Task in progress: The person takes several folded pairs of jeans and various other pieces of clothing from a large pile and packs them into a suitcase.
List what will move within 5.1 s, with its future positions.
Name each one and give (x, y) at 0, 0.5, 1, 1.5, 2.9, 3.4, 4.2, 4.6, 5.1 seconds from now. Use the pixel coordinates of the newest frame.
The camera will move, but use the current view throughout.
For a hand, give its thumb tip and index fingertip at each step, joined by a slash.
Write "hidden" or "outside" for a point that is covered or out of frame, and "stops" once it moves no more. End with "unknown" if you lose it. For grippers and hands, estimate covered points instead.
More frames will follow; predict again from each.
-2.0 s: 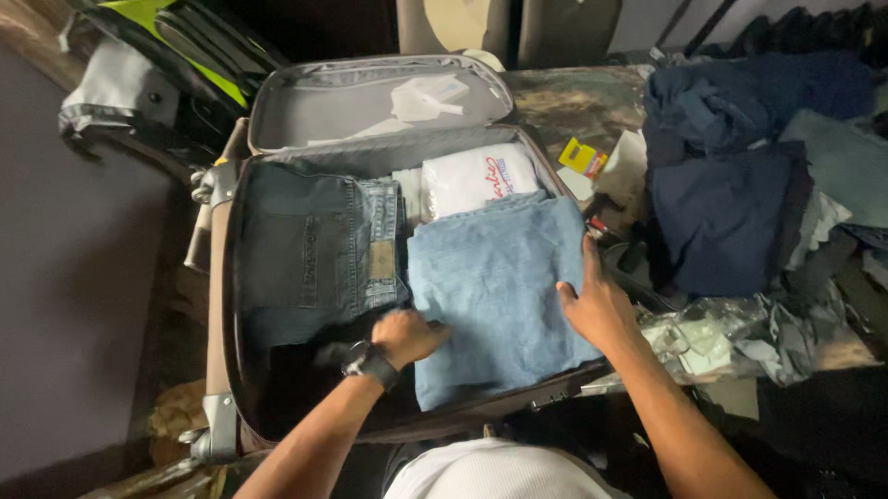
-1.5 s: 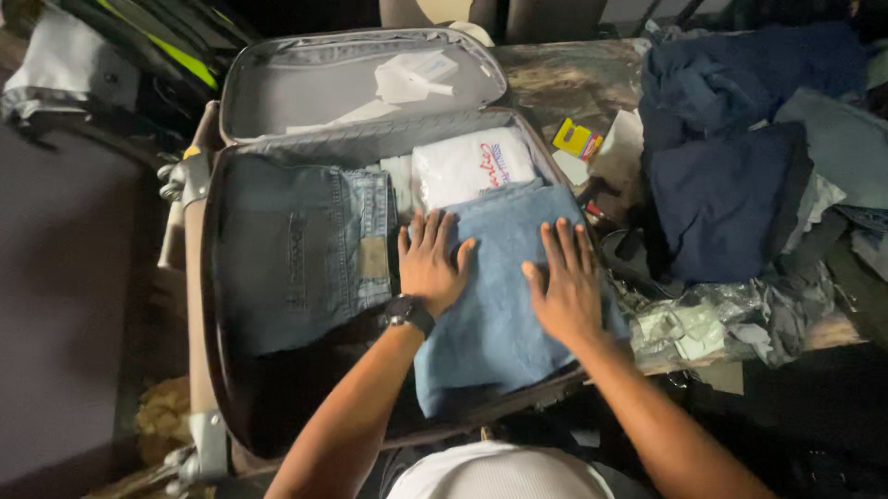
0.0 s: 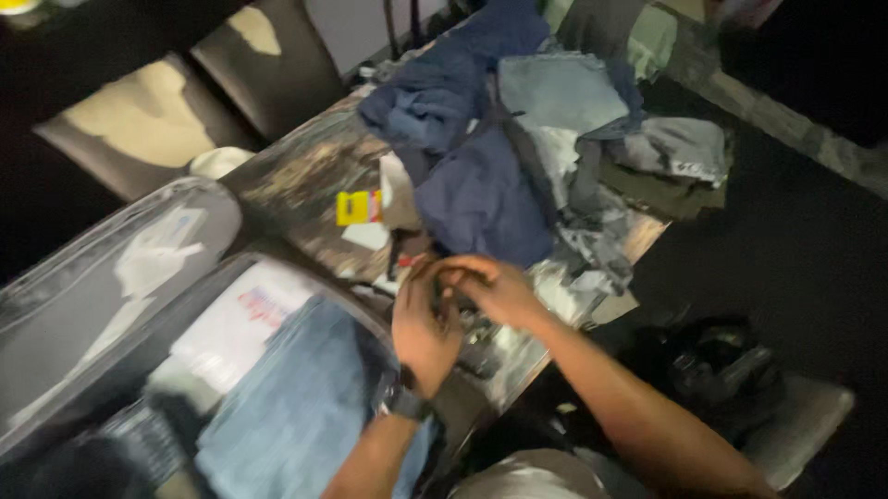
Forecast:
pale faded folded jeans: (559, 91) (550, 89) (533, 111) (544, 95) (575, 83) outside (484, 235) (476, 232) (485, 213)
dark blue folded jeans: (627, 97) (627, 97) (627, 97) (627, 97) (633, 132) (582, 138) (494, 149) (482, 232) (482, 232)
left hand: (445, 294)/(434, 268) (533, 108)/(525, 114) (489, 130)/(482, 137) (470, 128)/(470, 122) (513, 96)/(496, 94) (493, 9)/(516, 23) (443, 231)/(429, 247) (416, 240)/(392, 244) (462, 202)/(452, 191)
right hand: (458, 282)/(448, 266) (601, 119)/(596, 118) (579, 105)/(599, 106) (593, 67)/(609, 76) (622, 59)/(632, 60) outside (535, 216)/(555, 198) (533, 205)/(550, 188) (549, 206)/(554, 201)

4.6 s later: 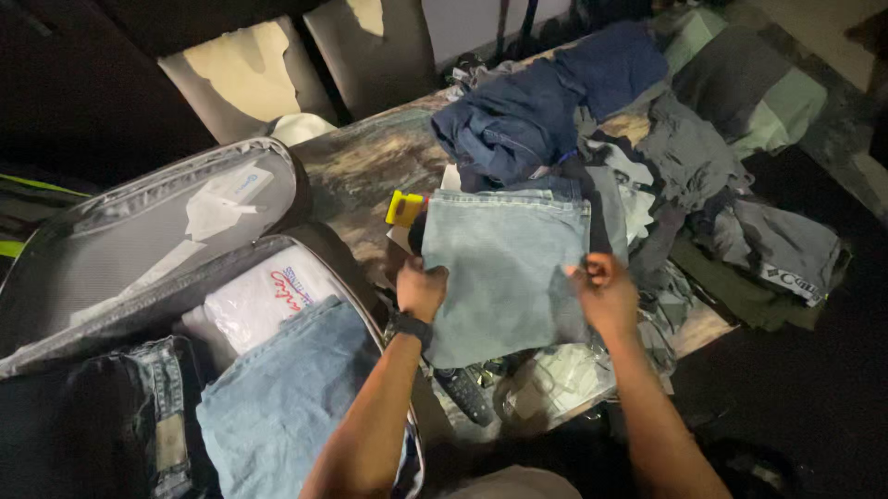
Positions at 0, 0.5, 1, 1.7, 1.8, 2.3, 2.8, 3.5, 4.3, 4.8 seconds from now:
pale faded folded jeans: (505, 274) (518, 260) (447, 311) (312, 429) (312, 432) (290, 472) (294, 481) (318, 486) (287, 435) (287, 435)
dark blue folded jeans: (541, 187) (541, 187) (541, 187) (541, 187) (541, 187) (541, 187) (541, 187) (541, 187) (507, 271) (496, 268)
left hand: (442, 265)/(418, 261) (486, 255)/(481, 237) (340, 354)/(356, 292) outside/(221, 491) outside/(220, 490) outside/(128, 483) (238, 425)/(213, 390) (259, 418)/(237, 385) (458, 281)/(440, 273) (442, 269)/(441, 271)
right hand: (570, 270)/(596, 255) (590, 272)/(599, 267) (524, 325)/(499, 314) (337, 402)/(355, 372) (354, 409)/(366, 371) (307, 438)/(305, 387) (279, 417)/(284, 370) (291, 401)/(304, 355) (572, 256)/(601, 240) (551, 245)/(582, 229)

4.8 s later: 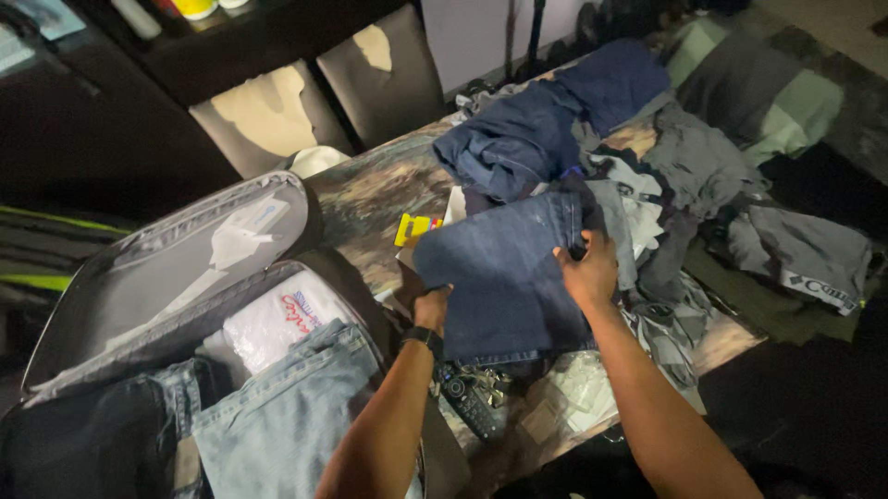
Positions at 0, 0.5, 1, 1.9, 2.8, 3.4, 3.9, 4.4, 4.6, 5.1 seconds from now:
dark blue folded jeans: (502, 277) (512, 283) (470, 318) (294, 461) (340, 441) (310, 453) (324, 438) (323, 438) (342, 416) (342, 416)
dark blue jeans with belt: (511, 141) (511, 141) (511, 141) (511, 141) (511, 141) (511, 141) (511, 141) (511, 141) (511, 141) (492, 148)
left hand: (450, 281)/(450, 284) (467, 275)/(467, 274) (392, 361)/(399, 332) (160, 496)/(98, 484) (236, 409)/(218, 382) (290, 408)/(271, 369) (272, 373)/(258, 381) (273, 376)/(258, 380) (265, 384)/(252, 377) (322, 349)/(308, 329)

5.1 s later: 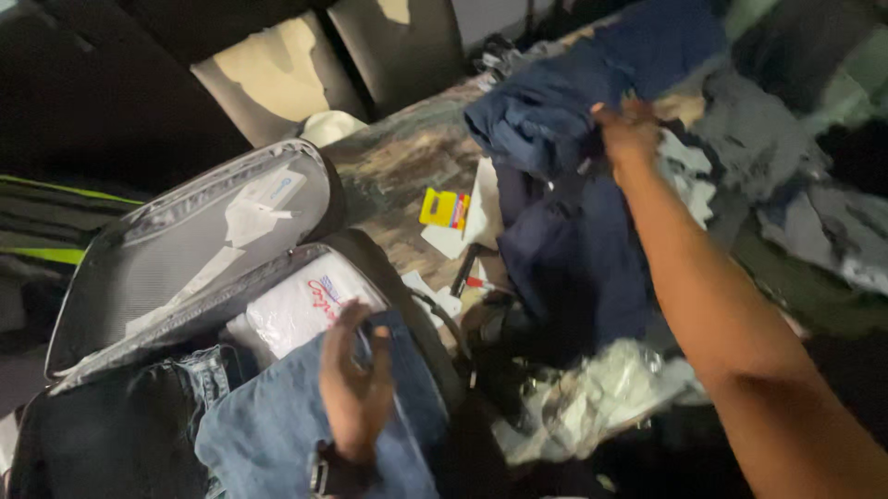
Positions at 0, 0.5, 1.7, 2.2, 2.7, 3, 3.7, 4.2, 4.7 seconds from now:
dark blue jeans with belt: (541, 114) (549, 94) (426, 201) (404, 166) (467, 196) (447, 217) (444, 196) (434, 148) (508, 228)
left hand: (381, 333)/(365, 311) (492, 232)/(492, 223) (374, 91)/(348, 30) (268, 65)/(228, 40) (259, 85)/(267, 67) (328, 66)/outside (346, 266)/(353, 193) (380, 152)/(369, 108) (379, 170)/(398, 184)
right hand: (593, 115)/(618, 110) (567, 66)/(589, 56) (522, 107)/(515, 96) (446, 284)/(454, 243) (519, 150)/(523, 89) (517, 143)/(469, 75) outside (493, 233)/(494, 167) (539, 240)/(504, 204)

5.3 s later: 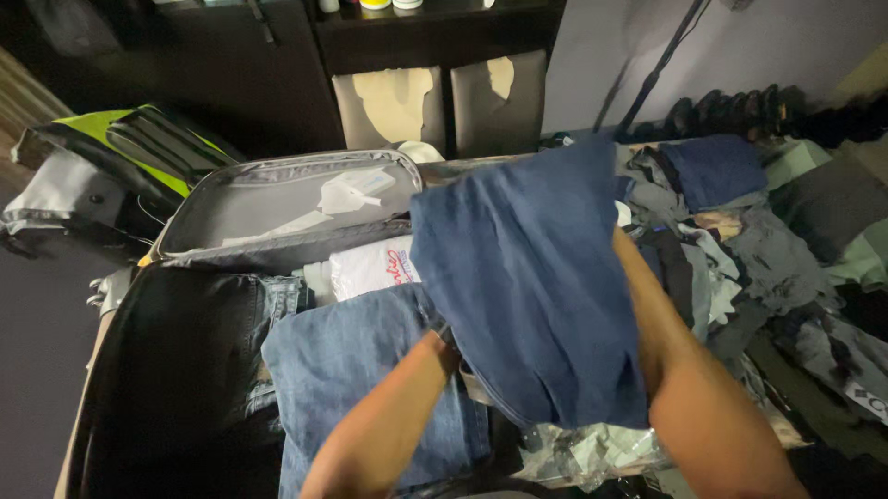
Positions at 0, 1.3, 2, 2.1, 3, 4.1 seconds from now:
dark blue jeans with belt: (534, 284) (435, 153) (458, 121) (478, 136) (542, 222) (595, 233)
left hand: (509, 234)/(546, 263) (417, 158)/(466, 162) (410, 60)/(479, 59) (407, 73)/(475, 71) (545, 237)/(580, 247) (609, 304)/(643, 313)
right hand: (555, 199)/(532, 182) (598, 277)/(586, 255) (622, 232)/(607, 224) (636, 231)/(624, 227) (651, 265)/(606, 258) (702, 225)/(676, 216)

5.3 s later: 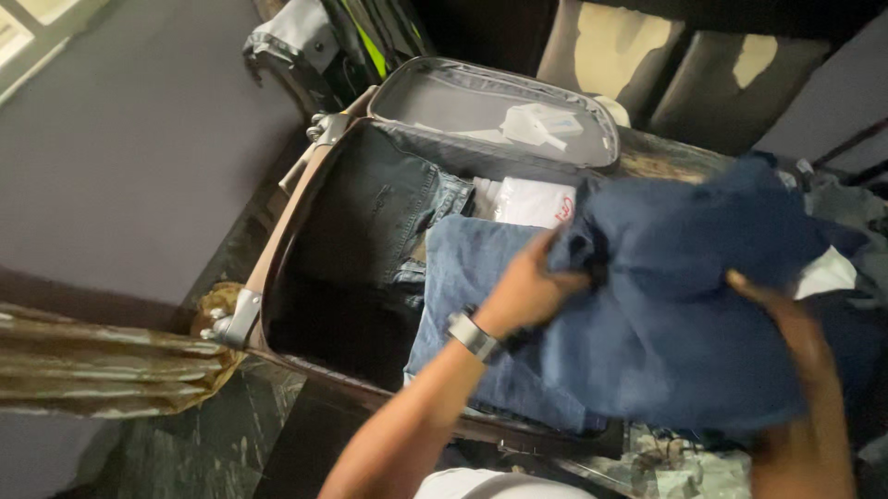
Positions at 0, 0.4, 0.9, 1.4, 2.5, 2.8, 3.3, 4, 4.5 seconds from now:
dark blue jeans with belt: (687, 298) (569, 241) (536, 308) (510, 335) (538, 335) (437, 186) (413, 216) (384, 200) (411, 215)
left hand: (596, 273)/(581, 216) (478, 204)/(470, 163) (460, 266)/(454, 242) (455, 281)/(448, 272) (445, 281)/(451, 284) (364, 135)/(367, 133) (369, 158)/(352, 140) (368, 196)/(339, 165) (360, 204)/(342, 184)
right hand: (756, 269)/(751, 262) (663, 241)/(645, 248) (609, 315)/(611, 311) (612, 312)/(641, 296) (655, 329)/(644, 317) (505, 183)/(502, 192) (454, 202)/(475, 203) (356, 170)/(336, 148) (352, 178)/(353, 165)

